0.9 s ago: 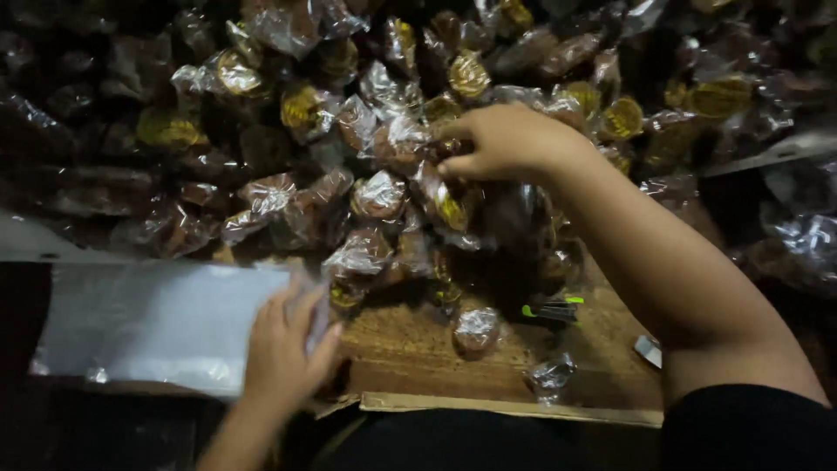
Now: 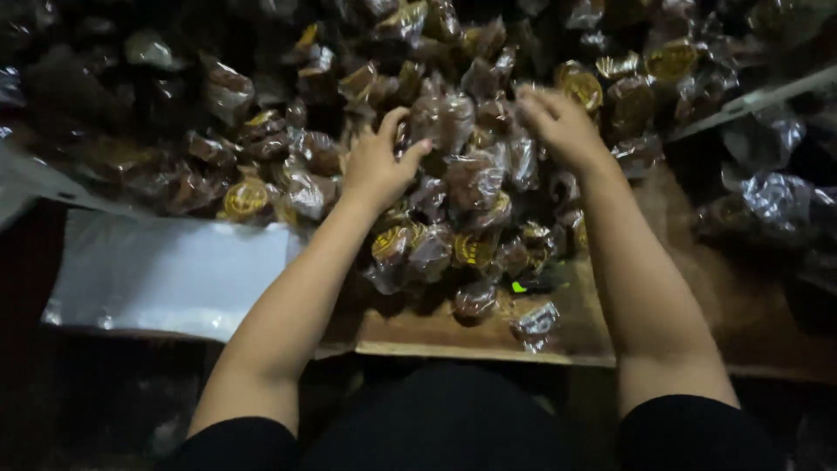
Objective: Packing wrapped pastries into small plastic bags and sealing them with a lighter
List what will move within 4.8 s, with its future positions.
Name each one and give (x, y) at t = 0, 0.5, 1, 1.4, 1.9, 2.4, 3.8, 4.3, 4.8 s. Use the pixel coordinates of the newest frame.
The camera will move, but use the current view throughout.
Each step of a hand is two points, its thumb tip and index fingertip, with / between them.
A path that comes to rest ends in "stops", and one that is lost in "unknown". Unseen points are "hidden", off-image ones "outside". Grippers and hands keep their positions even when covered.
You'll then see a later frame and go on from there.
clear plastic bag: (170, 275) (178, 272) (176, 271) (156, 256) (313, 260) (367, 247) (376, 248) (380, 253) (369, 262)
wrapped round pastry: (475, 301) (475, 301) (475, 301) (475, 301) (407, 283) (417, 301) hidden hidden hidden
wrapped round pastry: hidden hidden hidden hidden hidden (481, 269) (467, 284) (428, 280) (432, 299)
bunch of wrapped pastries: (464, 164) (420, 232) (479, 194) (477, 203) (462, 216) stops
left hand: (432, 146)/(407, 115) (304, 281)/(289, 275) (262, 299)/(265, 292) (155, 306)/(148, 293) (335, 310)/(342, 270) (385, 327)/(388, 282) (414, 320)/(407, 283) (413, 325)/(414, 274) (433, 293)/(446, 273)
right hand: (523, 104)/(519, 93) (333, 272)/(320, 260) (402, 225)/(419, 205) (425, 229)/(414, 219) (404, 297)/(392, 275) (426, 324)/(410, 295) (457, 297)/(470, 261) (425, 275)/(424, 269) (510, 259)/(527, 233)

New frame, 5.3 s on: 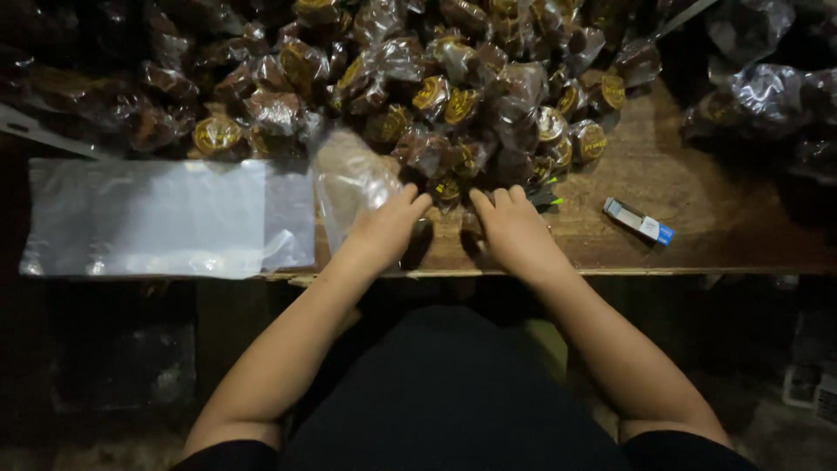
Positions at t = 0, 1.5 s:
clear plastic bag: (351, 186) (388, 222)
wrapped round pastry: (417, 232) (367, 219)
left hand: (413, 218)/(426, 212) (469, 297)/(493, 263)
right hand: (484, 242)/(475, 195) (384, 221)/(373, 195)

